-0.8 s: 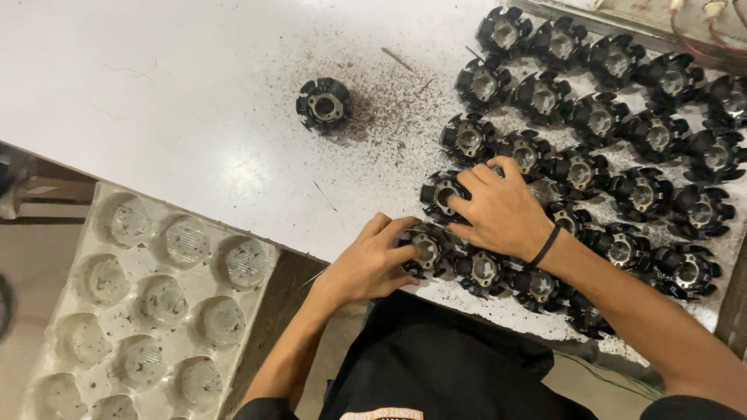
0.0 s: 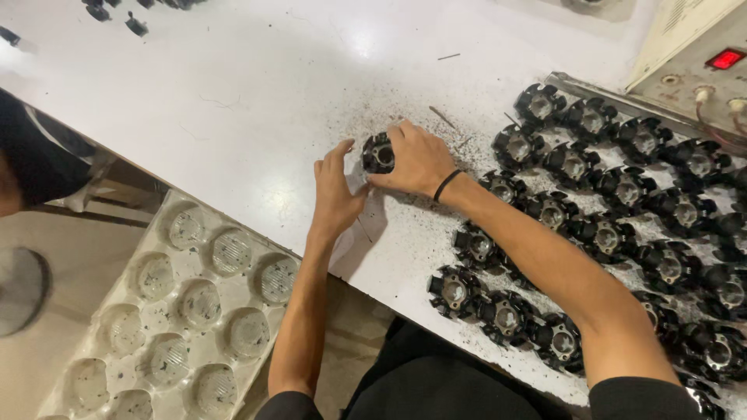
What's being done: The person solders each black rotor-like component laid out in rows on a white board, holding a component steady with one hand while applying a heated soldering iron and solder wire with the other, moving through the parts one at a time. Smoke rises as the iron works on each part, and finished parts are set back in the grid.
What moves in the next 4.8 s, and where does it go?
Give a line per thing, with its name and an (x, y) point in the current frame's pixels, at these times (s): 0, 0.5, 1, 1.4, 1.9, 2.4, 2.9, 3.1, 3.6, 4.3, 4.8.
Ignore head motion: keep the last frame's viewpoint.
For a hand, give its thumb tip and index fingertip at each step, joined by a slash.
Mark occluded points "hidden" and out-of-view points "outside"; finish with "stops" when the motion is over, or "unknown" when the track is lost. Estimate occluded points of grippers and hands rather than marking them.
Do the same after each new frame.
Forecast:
black rotor with metal center: (383, 154) (476, 104) (496, 86) (499, 82) (493, 93) (493, 93) (493, 93) (493, 93) (493, 93) (493, 93) hidden
black rotor with metal center: hidden (420, 133) (466, 124) (476, 125) (473, 132) stops
soldering iron with white and teal handle: hidden hidden hidden hidden hidden outside outside outside (621, 304) (579, 179) (571, 170)
thin solder wire: (363, 228) hidden hidden hidden hidden hidden hidden hidden hidden (407, 249) (408, 254)
left hand: (374, 183)/(352, 135) (437, 150)/(432, 114) (465, 154)/(476, 119) (512, 83)/(516, 59) (456, 73)/(475, 66) (426, 303)/(435, 306) outside outside (552, 298)/(578, 301) (488, 150)/(498, 140) (492, 164)/(502, 147)
right hand: (377, 184)/(396, 129) (486, 117)/(456, 83) (495, 106)/(488, 89) (458, 151)/(475, 134) (534, 213)/(552, 195) outside outside outside (638, 339)/(637, 290) (588, 182)/(582, 173) (577, 169)/(574, 157)

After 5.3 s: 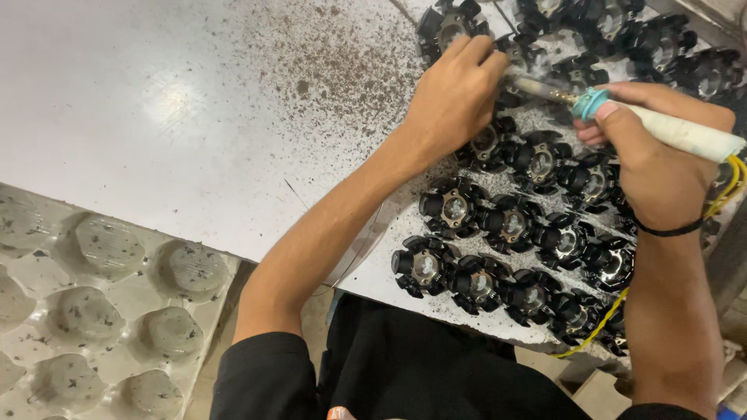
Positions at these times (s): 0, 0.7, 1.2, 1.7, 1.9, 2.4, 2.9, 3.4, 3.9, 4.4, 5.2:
soldering iron with white and teal handle: (595, 105) (556, 207) (556, 183) (531, 285) (524, 291) (509, 283) (493, 357) (478, 357) (483, 346) (557, 136) (533, 71)
thin solder wire: (373, 228) hidden hidden (280, 288) (277, 286) (275, 287) (372, 270) (378, 281) (332, 230) (284, 178) (300, 173)
left hand: (487, 85)/(498, 66) (438, 155)/(458, 140) (453, 156)/(467, 139) (396, 228)/(422, 206) (400, 230)/(423, 217) (419, 236)/(439, 222) (370, 286)/(394, 266) (385, 294)/(400, 279) (386, 288)/(390, 278) (414, 46)/(429, 24) (416, 56)/(422, 35)
right hand: (609, 103)/(603, 88) (565, 214)/(566, 192) (569, 182)/(566, 161) (538, 292)/(540, 265) (526, 301)/(532, 272) (515, 299)/(525, 267) (498, 369)/(502, 339) (479, 371)/(489, 336) (491, 362)/(500, 330) (575, 151)/(579, 122) (553, 67)/(545, 58)

